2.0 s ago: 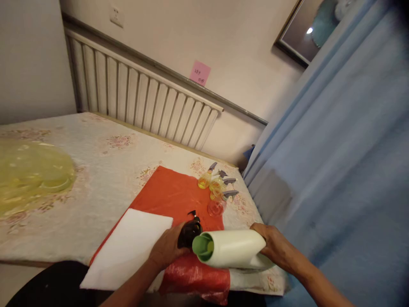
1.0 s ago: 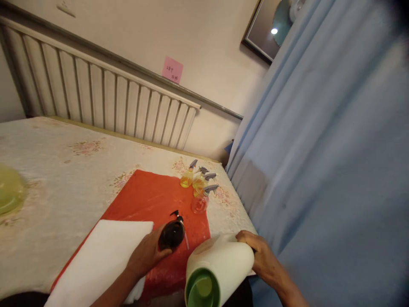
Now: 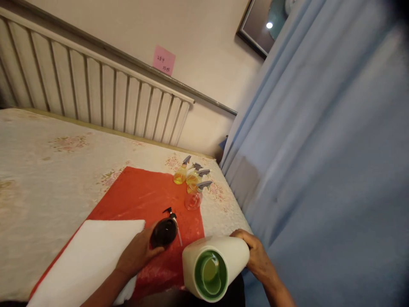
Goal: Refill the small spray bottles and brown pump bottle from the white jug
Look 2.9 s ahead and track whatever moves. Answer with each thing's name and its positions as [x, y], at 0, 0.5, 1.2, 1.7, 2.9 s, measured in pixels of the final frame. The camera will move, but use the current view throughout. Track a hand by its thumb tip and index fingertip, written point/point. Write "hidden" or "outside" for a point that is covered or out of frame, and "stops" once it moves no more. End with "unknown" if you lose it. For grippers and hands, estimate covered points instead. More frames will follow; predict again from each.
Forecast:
white jug with green spout: [215, 263] [213, 264] [207, 266] [207, 258] [205, 256]

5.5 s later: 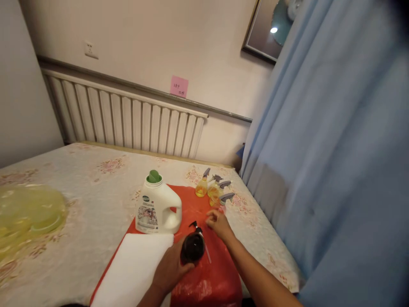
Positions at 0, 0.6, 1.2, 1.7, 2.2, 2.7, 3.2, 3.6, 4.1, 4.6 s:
black pump head with tube: [197, 229] [198, 228] [220, 209] [208, 220] [201, 233] [199, 236] [197, 236] [198, 232] stops
right hand: [207, 221]/[205, 217] [198, 232]/[200, 231] [217, 214]/[214, 204] [206, 226]/[203, 219] [200, 243]/[195, 235] [198, 241]/[197, 240] [200, 244]/[193, 229] [197, 241]/[195, 235] [196, 244]/[195, 232] [191, 258]/[198, 232]

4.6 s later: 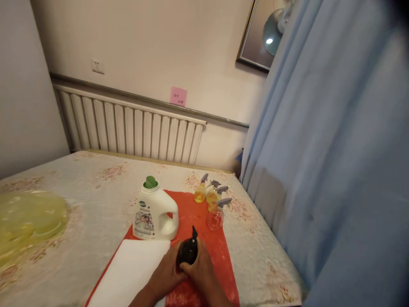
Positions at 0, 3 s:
brown pump bottle: [187, 254] [201, 205]
black pump head with tube: [194, 237] [204, 193]
left hand: [189, 272]/[186, 241] [155, 266]/[157, 250]

